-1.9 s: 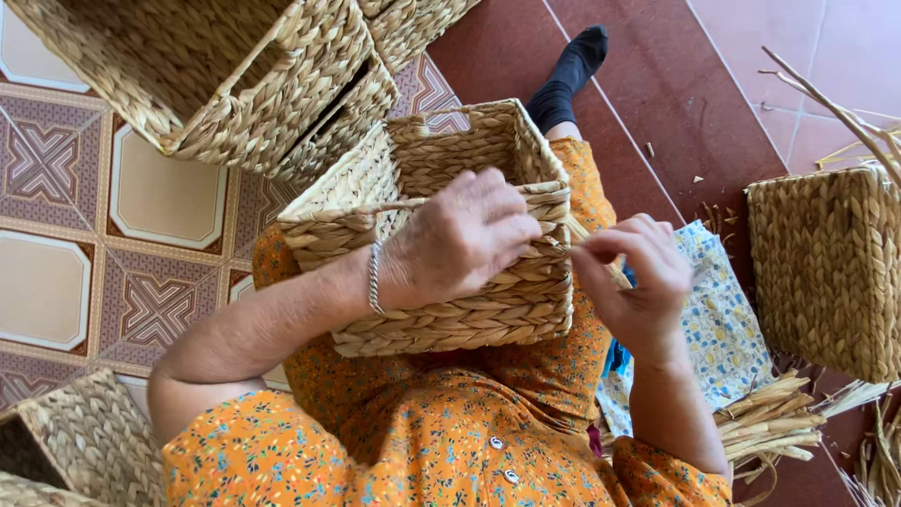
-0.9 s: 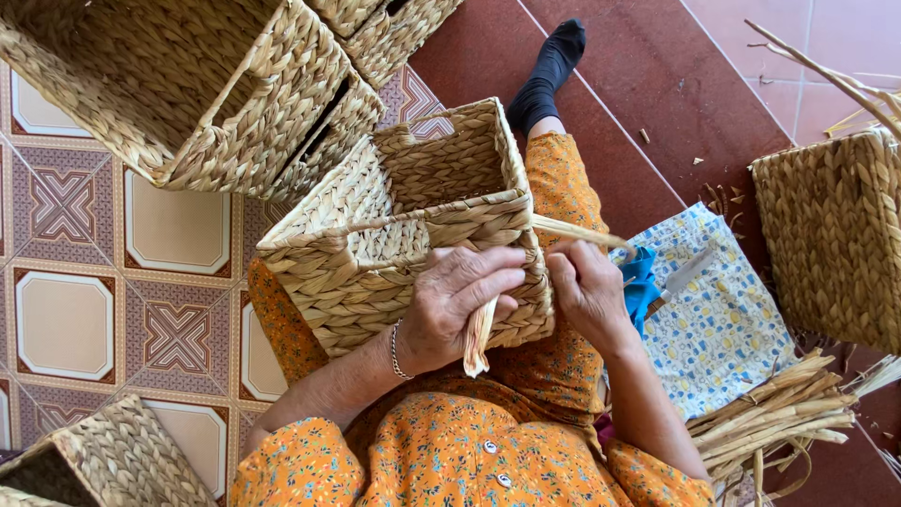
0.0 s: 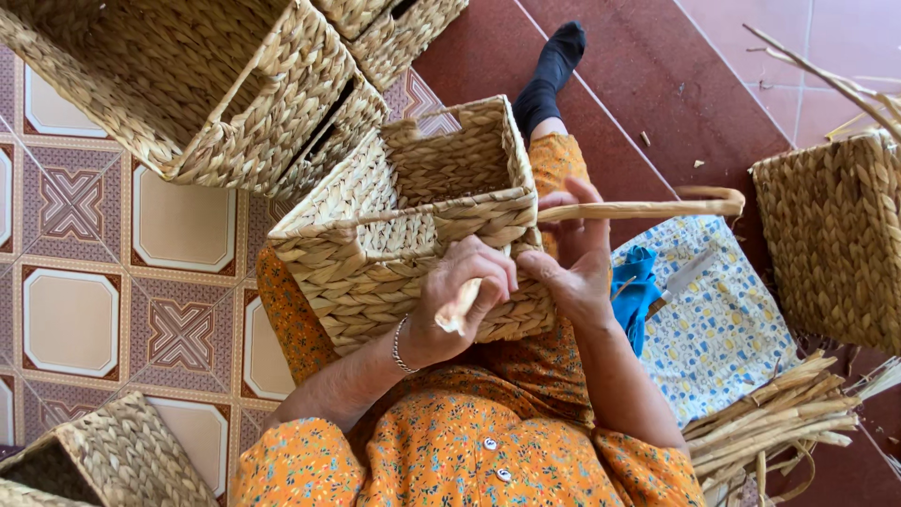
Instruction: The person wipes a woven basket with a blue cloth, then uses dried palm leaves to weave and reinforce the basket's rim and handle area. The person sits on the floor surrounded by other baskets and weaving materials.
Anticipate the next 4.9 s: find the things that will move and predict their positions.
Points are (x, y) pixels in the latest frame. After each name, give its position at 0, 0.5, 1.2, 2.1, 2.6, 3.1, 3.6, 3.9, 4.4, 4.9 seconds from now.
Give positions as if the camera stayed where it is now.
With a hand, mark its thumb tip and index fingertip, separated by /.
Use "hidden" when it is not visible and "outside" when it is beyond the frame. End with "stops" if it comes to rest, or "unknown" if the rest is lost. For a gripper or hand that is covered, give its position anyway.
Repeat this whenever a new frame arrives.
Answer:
woven basket with cut-out handles: (415, 232) (430, 225) (426, 229) (432, 233) (426, 242) (427, 251) (438, 254) (438, 252) (445, 250) (444, 246)
dried palm leaf strand: (546, 215) (550, 211) (549, 213) (550, 222) (546, 231) (551, 237) (555, 242) (556, 248) (563, 245) (571, 240)
left hand: (505, 286)/(500, 288) (453, 319)/(455, 283) (466, 281)/(475, 303) (524, 330)/(544, 309) (465, 295)/(475, 284) (477, 226)/(485, 219) (504, 191)/(520, 188) (531, 235)/(554, 234) stops
right hand: (524, 253)/(568, 177) (554, 222)/(572, 181) (582, 196)/(567, 187) outside (604, 280)/(603, 269) (583, 286)/(546, 254) (573, 297)/(543, 256) (572, 306)/(534, 263) (556, 290)/(543, 260) (537, 263)/(548, 283)

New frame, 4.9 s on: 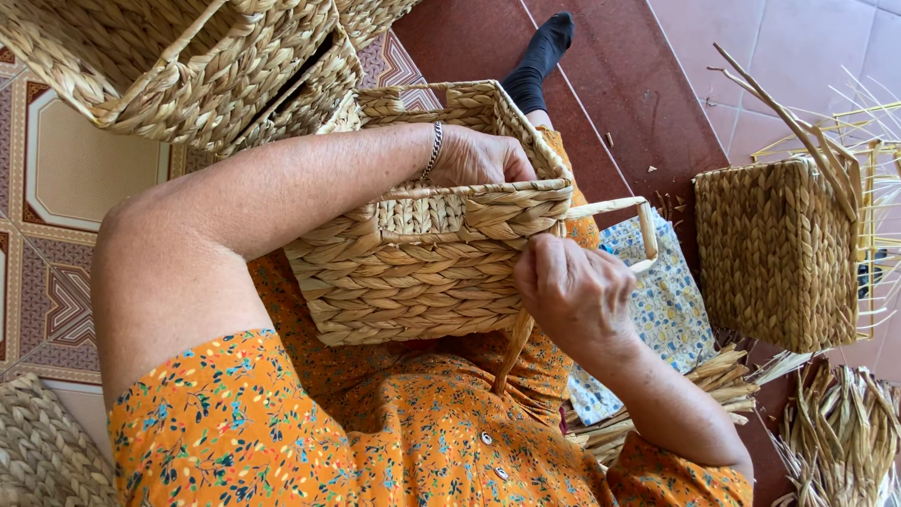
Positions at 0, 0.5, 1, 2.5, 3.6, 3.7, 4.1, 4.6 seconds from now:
dried palm leaf strand: (563, 220) (543, 244) (535, 261) (591, 241) (553, 248) stops
left hand: (524, 214)/(536, 219) (391, 155)/(386, 138) (485, 197)/(500, 192) (430, 197)/(425, 194) (459, 157)/(465, 160) (448, 163)/(469, 167) (469, 195)/(480, 190) (487, 195)/(499, 196)
right hand: (535, 239)/(545, 258) (587, 253)/(596, 230) (551, 246)/(560, 227) (608, 252)/(604, 249) (526, 281)/(531, 239) (523, 274)/(525, 228) (525, 268)/(514, 225) (524, 274)/(516, 226)

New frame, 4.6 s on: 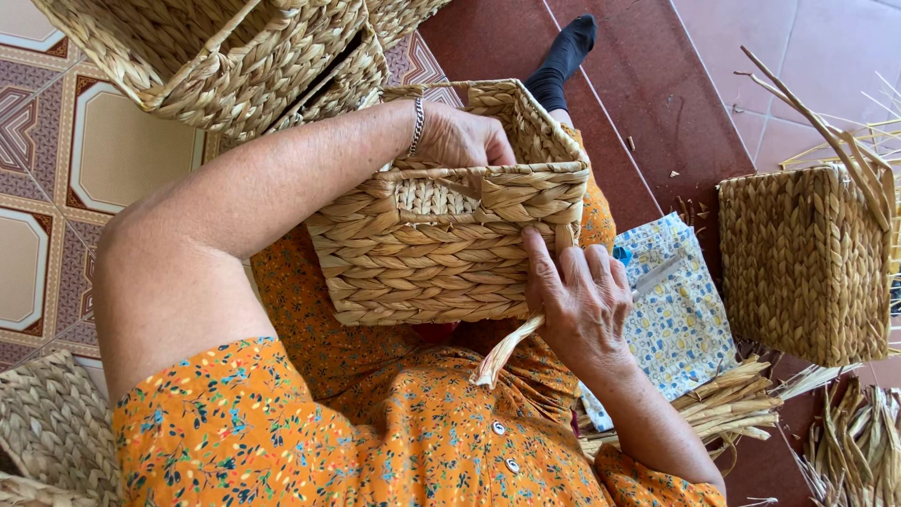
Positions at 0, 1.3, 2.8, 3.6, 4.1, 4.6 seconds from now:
dried palm leaf strand: (563, 246) (594, 297) (569, 277) (537, 302) (528, 262) (522, 236)
left hand: (503, 196)/(516, 197) (512, 121)/(521, 110) (559, 334)/(590, 321) (530, 270)/(525, 244) (501, 269)/(508, 240) (468, 264)/(452, 282)
right hand: (536, 276)/(530, 228) (593, 298)/(594, 303) (521, 236)/(543, 234) (546, 313)/(560, 264) (540, 315)/(521, 297) (582, 214)/(594, 165)

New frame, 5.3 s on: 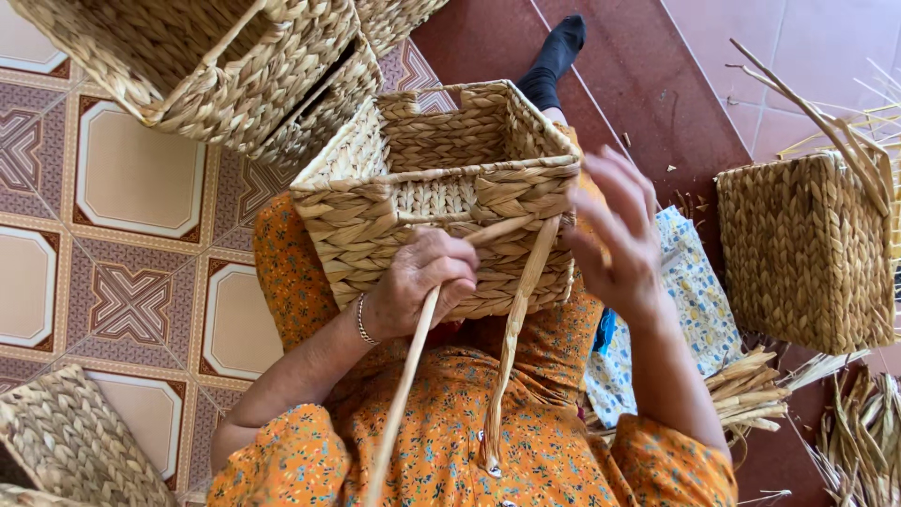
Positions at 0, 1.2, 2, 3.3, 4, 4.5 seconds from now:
dried palm leaf strand: (514, 237) (522, 262) (525, 259) (518, 299) stops
left hand: (473, 285)/(469, 275) (503, 320)/(521, 295) (499, 325)/(519, 301) (526, 203)/(544, 208) stops
right hand: (555, 226)/(555, 197) (546, 247)/(528, 229) (548, 246)/(532, 211) (526, 219)/(540, 239) (524, 217)/(535, 229) (521, 239)/(517, 222)

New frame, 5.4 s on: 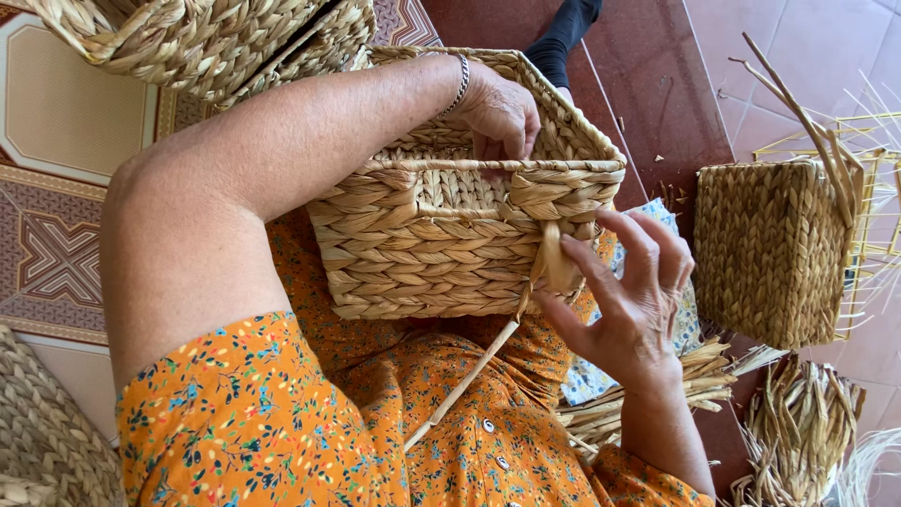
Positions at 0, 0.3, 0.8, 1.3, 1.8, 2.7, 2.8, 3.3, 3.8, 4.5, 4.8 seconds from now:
woven basket with cut-out handles: (462, 190) (461, 187) (467, 192) (472, 189) (475, 182) (477, 186) (475, 185) (494, 196) (505, 186) (465, 168) (463, 150)
dried palm leaf strand: (542, 268) (541, 254) (539, 257) (549, 257) (516, 194) (560, 235) (562, 235) (531, 350) (535, 210) (501, 251) (478, 248)
left hand: (517, 156)/(510, 162) (492, 118)/(475, 130) (491, 136)/(499, 130) (499, 191)/(490, 193) (417, 115)/(435, 107) (514, 199)/(531, 195) (515, 201)/(532, 199) (523, 184)/(535, 194) (484, 183)/(482, 180) (511, 186)/(534, 143) (471, 236)/(517, 214)
right hand: (547, 285)/(573, 245) (557, 242)/(587, 235) (586, 231)/(633, 154) (590, 220)/(601, 152) (574, 234)/(580, 210) (547, 247)/(540, 221) (545, 249)/(540, 222) (543, 229)/(567, 229) (520, 245)/(543, 250) (501, 349)/(521, 350) (458, 349)/(480, 339)

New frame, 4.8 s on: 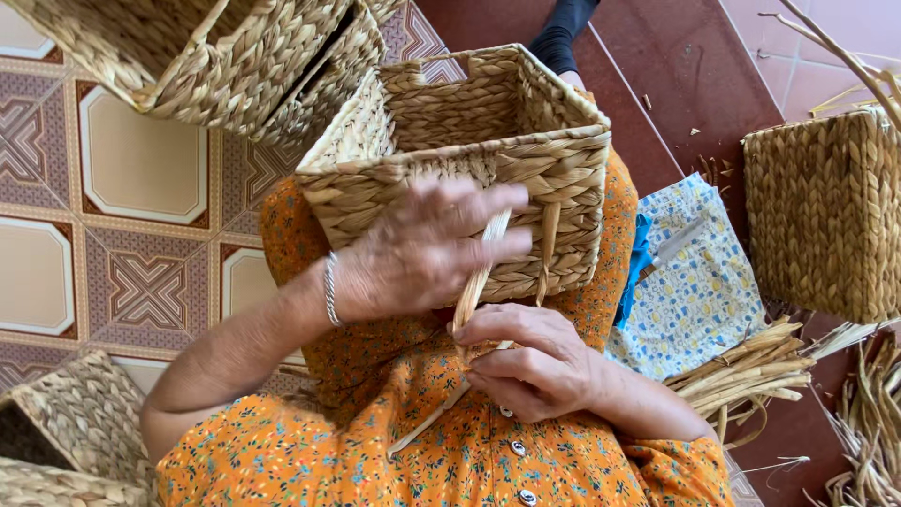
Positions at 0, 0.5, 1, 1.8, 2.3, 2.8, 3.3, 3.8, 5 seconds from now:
woven basket with cut-out handles: (458, 176) (434, 181) (445, 180) (490, 179) (483, 177) (481, 176) (479, 177) stops
dried palm leaf strand: (481, 268) (493, 250) (466, 224) (517, 209) (563, 188) (541, 212) (526, 243) (519, 252) (529, 216)
left hand: (478, 255)/(516, 231) (483, 301)/(477, 279) (400, 247)/(397, 241) (438, 251)/(430, 244) (484, 286)/(494, 259) (498, 287)/(513, 259) (505, 289)/(497, 264) (525, 169)/(544, 161) (407, 114)/(421, 98)
right hand: (472, 367)/(489, 357) (519, 192)/(533, 113) (523, 299)/(505, 297) (486, 236)/(471, 218) (758, 225)/(761, 196) (581, 218)/(585, 214) (533, 201)/(540, 191) (530, 205)/(535, 200) (556, 190)/(562, 173)

